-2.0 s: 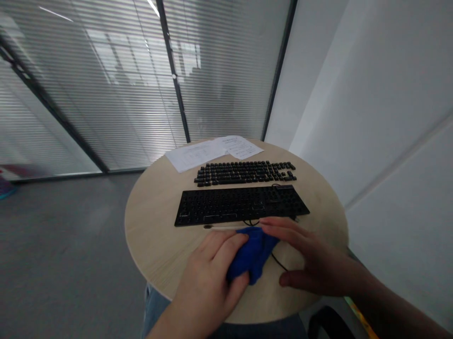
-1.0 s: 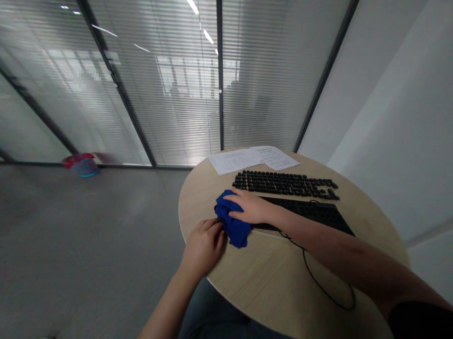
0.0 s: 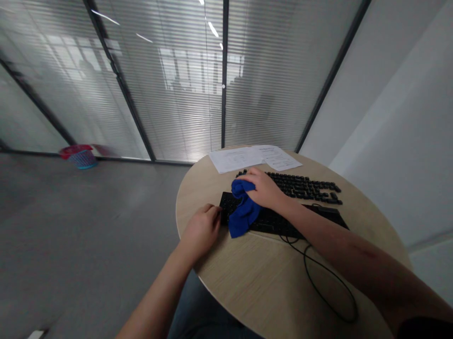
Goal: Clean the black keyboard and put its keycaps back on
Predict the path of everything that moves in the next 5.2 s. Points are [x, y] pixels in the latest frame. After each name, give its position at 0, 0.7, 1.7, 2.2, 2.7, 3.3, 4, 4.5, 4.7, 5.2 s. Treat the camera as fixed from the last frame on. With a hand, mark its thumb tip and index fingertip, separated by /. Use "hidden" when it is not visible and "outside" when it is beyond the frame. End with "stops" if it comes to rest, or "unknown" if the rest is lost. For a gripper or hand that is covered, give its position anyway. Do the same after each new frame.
blue cleaning cloth: [243, 208] [239, 213] [337, 212] [228, 205] [275, 211] [345, 231] [226, 211] [230, 219] [231, 215] [225, 221]
left hand: [219, 216]/[224, 212] [225, 207]/[223, 194] [225, 204]/[222, 193] [218, 210]/[222, 199] [223, 202]/[222, 191] [223, 202]/[223, 193] [212, 201]/[216, 197] [216, 203]/[217, 199] [220, 204]/[219, 195] [223, 205]/[230, 194]
right hand: [248, 188]/[236, 182] [242, 201]/[237, 197] [342, 202]/[332, 195] [229, 209]/[220, 194] [280, 209]/[272, 199] [360, 224]/[351, 210] [226, 217]/[217, 205] [231, 226]/[227, 224] [233, 221]/[224, 216] [227, 230]/[226, 228]

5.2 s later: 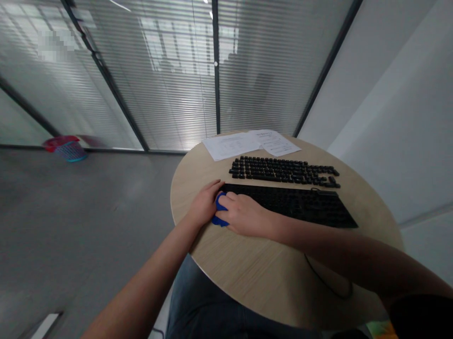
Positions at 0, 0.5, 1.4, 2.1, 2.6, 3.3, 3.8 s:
blue cleaning cloth: [221, 210] [228, 207] [249, 189] [281, 204] [307, 190] [305, 200] [365, 201]
left hand: [218, 194]/[225, 182] [224, 193]/[228, 184] [225, 192]/[229, 184] [226, 193]/[228, 182] [229, 195]/[227, 181] [222, 192]/[223, 177] [223, 191]/[223, 178]
right hand: [223, 219]/[222, 217] [230, 218]/[228, 214] [249, 181]/[239, 180] [296, 206]/[279, 212] [314, 192]/[297, 194] [320, 207]/[301, 204] [378, 202]/[351, 193]

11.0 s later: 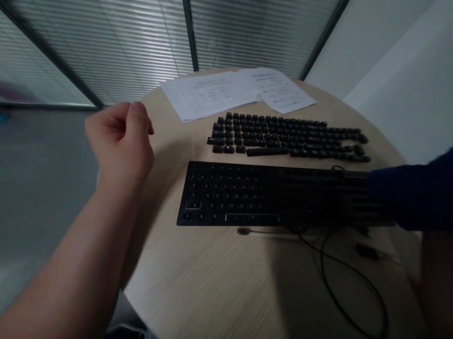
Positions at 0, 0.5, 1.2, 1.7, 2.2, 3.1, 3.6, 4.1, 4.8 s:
blue cleaning cloth: hidden [250, 310] [260, 304] stops
cream-colored toothbrush: [277, 234] [277, 234] hidden hidden [263, 213] [218, 166] [221, 167] [296, 169] [365, 159]
left hand: [140, 108]/[153, 134] [153, 117]/[157, 140] [157, 123]/[156, 146] [158, 123]/[158, 146] [157, 123]/[157, 147] [193, 151]/[193, 159] [199, 156]/[195, 159] stops

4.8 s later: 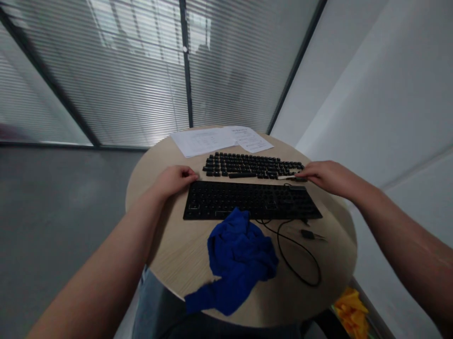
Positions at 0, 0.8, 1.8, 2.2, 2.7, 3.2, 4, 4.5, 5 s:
cream-colored toothbrush: [294, 176] [258, 188] [209, 196] [237, 194] [305, 194] [305, 184] [232, 200] [284, 198] [311, 198]
right hand: [301, 178]/[292, 180] [267, 187]/[258, 191] [217, 194]/[208, 196] [243, 194]/[235, 196] [310, 193]/[302, 197] [313, 184]/[309, 189] [240, 200]/[232, 205] [293, 197]/[284, 201] [320, 196]/[312, 200]

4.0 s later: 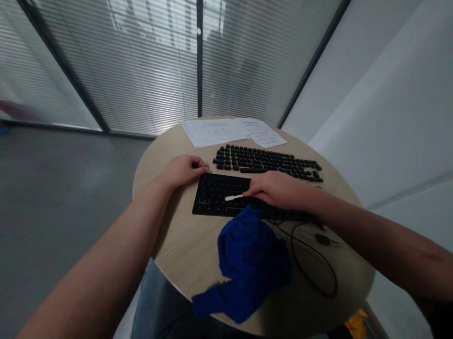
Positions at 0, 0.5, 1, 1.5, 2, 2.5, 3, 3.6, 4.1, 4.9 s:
cream-colored toothbrush: [244, 195] [301, 198] [329, 200] [354, 203] [270, 194] [223, 201] [282, 203] [337, 206] [367, 200] [297, 167]
left hand: [208, 170]/[204, 172] [206, 166]/[201, 168] [205, 164]/[200, 167] [203, 163]/[199, 166] [208, 169]/[203, 172] [208, 170]/[204, 172] [208, 168]/[203, 170] [205, 165]/[200, 168] [205, 166]/[200, 168] [256, 234]/[253, 230]
right hand: [253, 196]/[244, 200] [310, 197]/[299, 201] [340, 199]/[329, 203] [361, 201]/[351, 203] [286, 196]/[269, 193] [234, 201]/[223, 205] [295, 201]/[282, 206] [351, 205]/[338, 209] [386, 202]/[366, 202] [304, 179]/[295, 165]

